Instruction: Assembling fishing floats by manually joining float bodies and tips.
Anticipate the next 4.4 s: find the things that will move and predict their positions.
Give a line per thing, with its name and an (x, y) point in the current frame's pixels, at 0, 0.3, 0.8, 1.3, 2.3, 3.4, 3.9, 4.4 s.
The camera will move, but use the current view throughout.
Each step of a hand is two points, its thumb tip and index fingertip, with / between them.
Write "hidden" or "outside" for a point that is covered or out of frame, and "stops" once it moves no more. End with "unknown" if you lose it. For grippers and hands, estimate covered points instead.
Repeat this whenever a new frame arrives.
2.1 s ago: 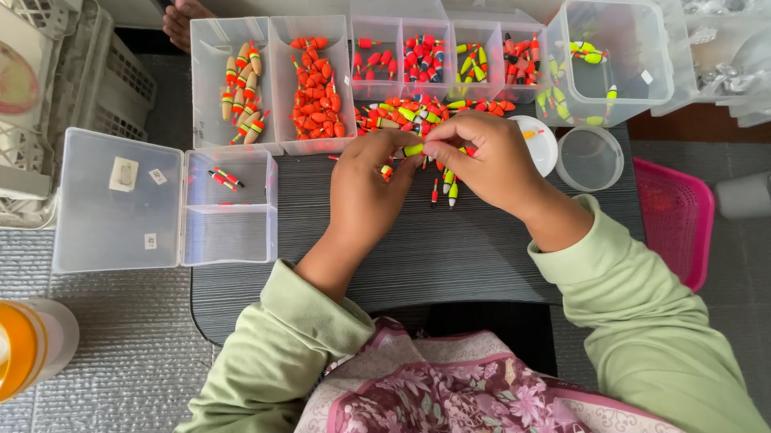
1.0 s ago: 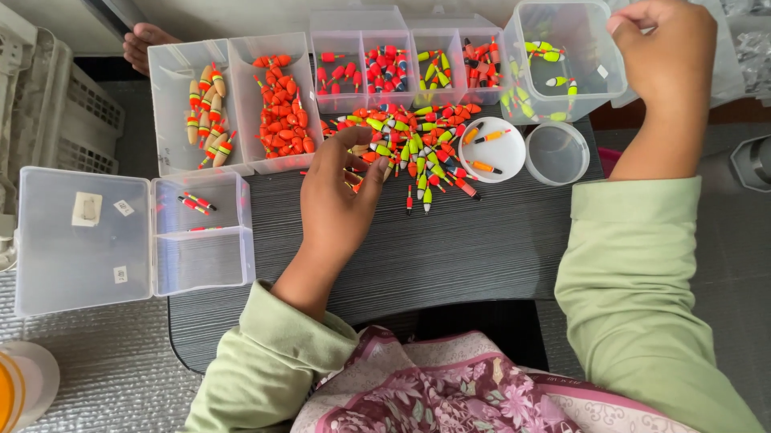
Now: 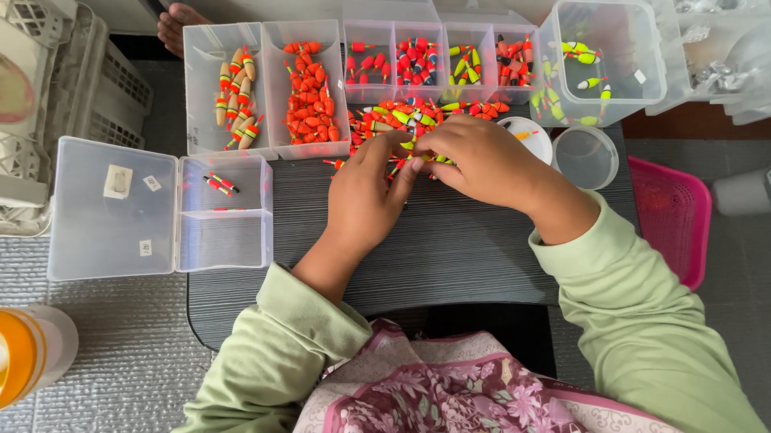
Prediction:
neon yellow float with white end: (411, 146) (411, 152) (406, 157) (406, 159) (409, 157) (411, 156) (409, 156) (599, 53)
left hand: (418, 159)/(408, 140) (405, 156)/(408, 157) (417, 163)/(407, 149) (412, 165)/(409, 149) (415, 164)/(409, 149) (412, 158)/(411, 148) (413, 161)/(411, 148) (380, 142)/(373, 120)
right hand: (429, 167)/(421, 150) (421, 149)/(400, 134) (421, 145)/(398, 124) (426, 141)/(404, 122) (430, 138)/(411, 122) (430, 140)/(412, 127) (427, 141)/(409, 127) (630, 24)/(636, 8)

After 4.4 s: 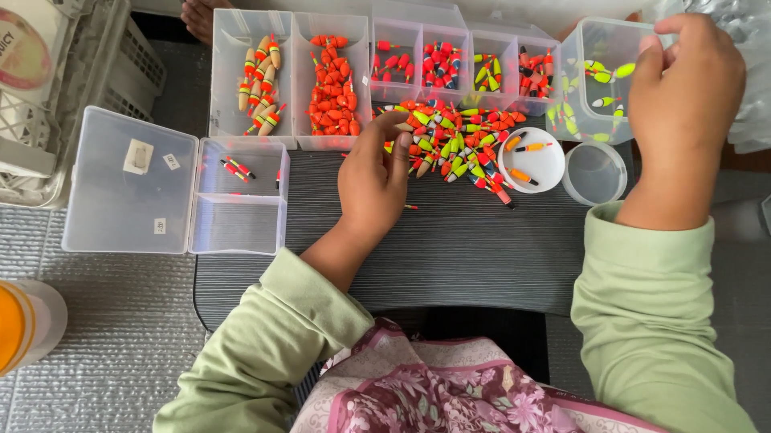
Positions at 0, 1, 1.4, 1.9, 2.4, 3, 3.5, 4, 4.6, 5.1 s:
neon yellow float with white end: (624, 71) (607, 70) stops
tan float with orange top: (404, 126) (426, 150) (431, 140) (438, 146) stops
left hand: (405, 139)/(400, 117) (411, 140)/(412, 126) (434, 151)/(423, 147) (433, 151)/(431, 146) (431, 152)/(431, 149) (435, 155)/(432, 144) (430, 149)/(432, 143) (431, 150)/(432, 149) (436, 153)/(435, 140) (435, 150)/(436, 138)
right hand: (653, 47)/(661, 32) (430, 159)/(425, 142) (450, 137)/(427, 123) (446, 137)/(424, 120) (446, 143)/(426, 125) (447, 138)/(428, 121) (449, 136)/(430, 118) (452, 132)/(432, 115) stops

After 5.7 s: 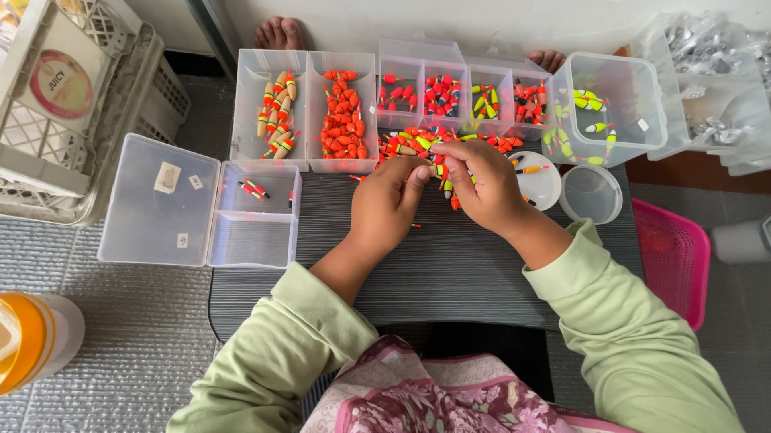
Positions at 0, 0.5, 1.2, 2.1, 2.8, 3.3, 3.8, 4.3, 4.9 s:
tan float with orange top: (431, 171) (436, 169) hidden (581, 118) stops
left hand: (423, 169)/(428, 167) (429, 174)/(429, 168) (413, 170)/(410, 150) (423, 170)/(421, 166) (426, 170)/(422, 162) (430, 171)/(425, 159) (425, 171)/(424, 158) (424, 171)/(425, 160) (428, 174)/(425, 166)
right hand: (451, 159)/(433, 143) (450, 159)/(432, 143) (559, 104)/(560, 86) (438, 169)/(431, 169) (445, 159)/(443, 183) (445, 156)/(443, 180) (447, 156)/(444, 177) (445, 161)/(442, 177) (444, 162)/(441, 178)

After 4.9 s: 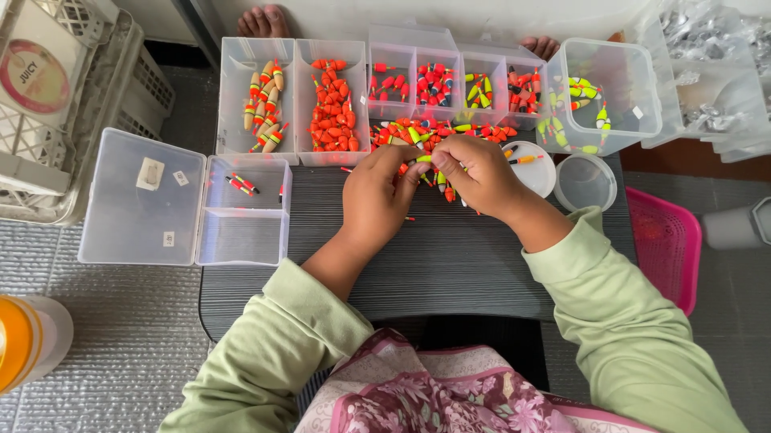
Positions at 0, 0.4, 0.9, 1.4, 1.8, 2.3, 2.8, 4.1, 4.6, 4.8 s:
tan float with orange top: (579, 105) (579, 105) (579, 105) (579, 105) (579, 105) (580, 106) (610, 39) (259, 149) stops
neon yellow float with white end: (424, 159) (426, 158) (424, 158) (423, 157) (615, 63) hidden hidden hidden hidden hidden
left hand: (423, 163)/(420, 155) (423, 160)/(422, 157) (425, 164)/(421, 150) (423, 163)/(421, 149) (419, 162)/(410, 134) (418, 165)/(414, 146) (422, 174)/(424, 161) (447, 214)/(445, 196) (437, 188)/(431, 192) (440, 191)/(437, 185)
right hand: (439, 151)/(436, 167) (438, 152)/(435, 168) (439, 148)/(436, 165) (437, 149)/(434, 167) (638, 64)/(646, 82) (594, 113)/(586, 102) (618, 46)/(624, 40) (424, 228)/(423, 213) (441, 195)/(438, 196) (446, 192)/(440, 196)

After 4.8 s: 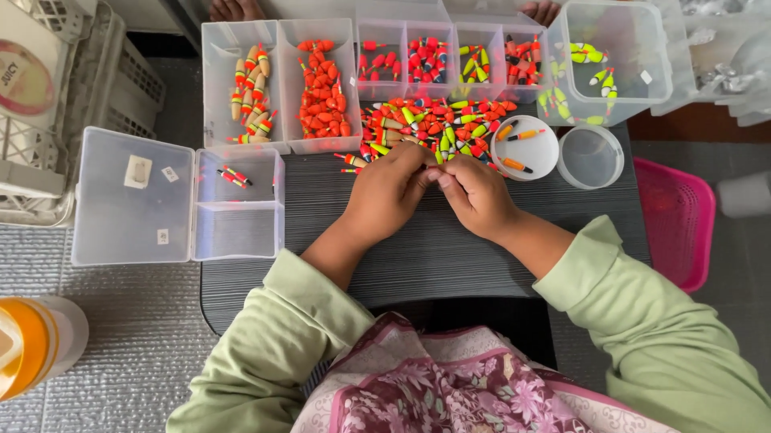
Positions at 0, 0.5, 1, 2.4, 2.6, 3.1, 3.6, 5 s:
slim red and black float: (434, 172) (437, 168) (439, 167) (440, 167) (437, 167) (441, 169) (441, 167) (223, 186)
left hand: (436, 173)/(432, 167) (435, 171)/(432, 164) (432, 169)/(435, 161) (432, 168)/(434, 159) (431, 172)/(432, 165) (429, 172)/(433, 165) (427, 172)/(431, 161) (418, 169)/(421, 159)
right hand: (442, 174)/(438, 178) (448, 168)/(443, 178) (449, 166)/(441, 176) (452, 166)/(446, 177) (449, 165)/(445, 175) (452, 167)/(447, 178) (452, 165)/(447, 177) (434, 178)/(453, 159)

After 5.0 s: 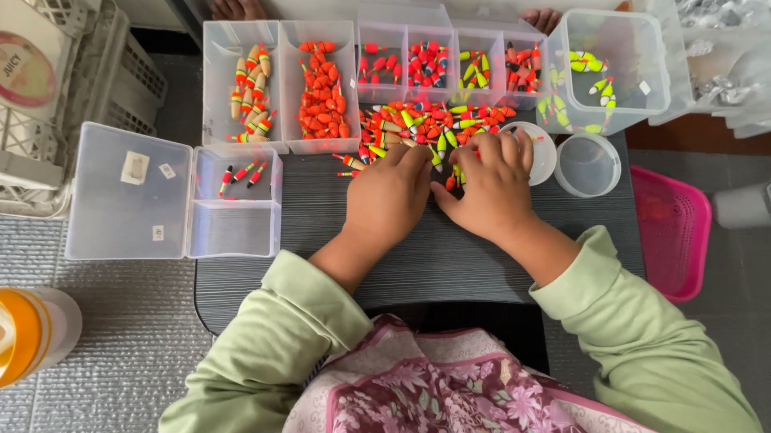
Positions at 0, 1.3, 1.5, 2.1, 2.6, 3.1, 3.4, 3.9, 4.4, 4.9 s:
round orange float: (451, 183) (442, 166) (443, 166) (444, 165) (444, 168) (445, 169) (446, 168) (445, 162) (437, 164) (446, 161)
left hand: (422, 170)/(424, 160) (418, 174)/(426, 167) (418, 173)/(427, 168) (419, 174)/(427, 170) (420, 175)/(427, 171) (420, 177)/(429, 171) (420, 176)/(429, 170) (427, 170)/(430, 163) (425, 169)/(426, 162) (437, 163)/(436, 163)
right hand: (437, 179)/(457, 161) (439, 169)/(442, 155) (436, 173)/(440, 153) (439, 172)/(444, 156) (440, 173)/(446, 163) (437, 175)/(444, 156) (440, 172)/(447, 163) (436, 172)/(446, 152) (437, 171)/(440, 155) (448, 165)/(451, 153)

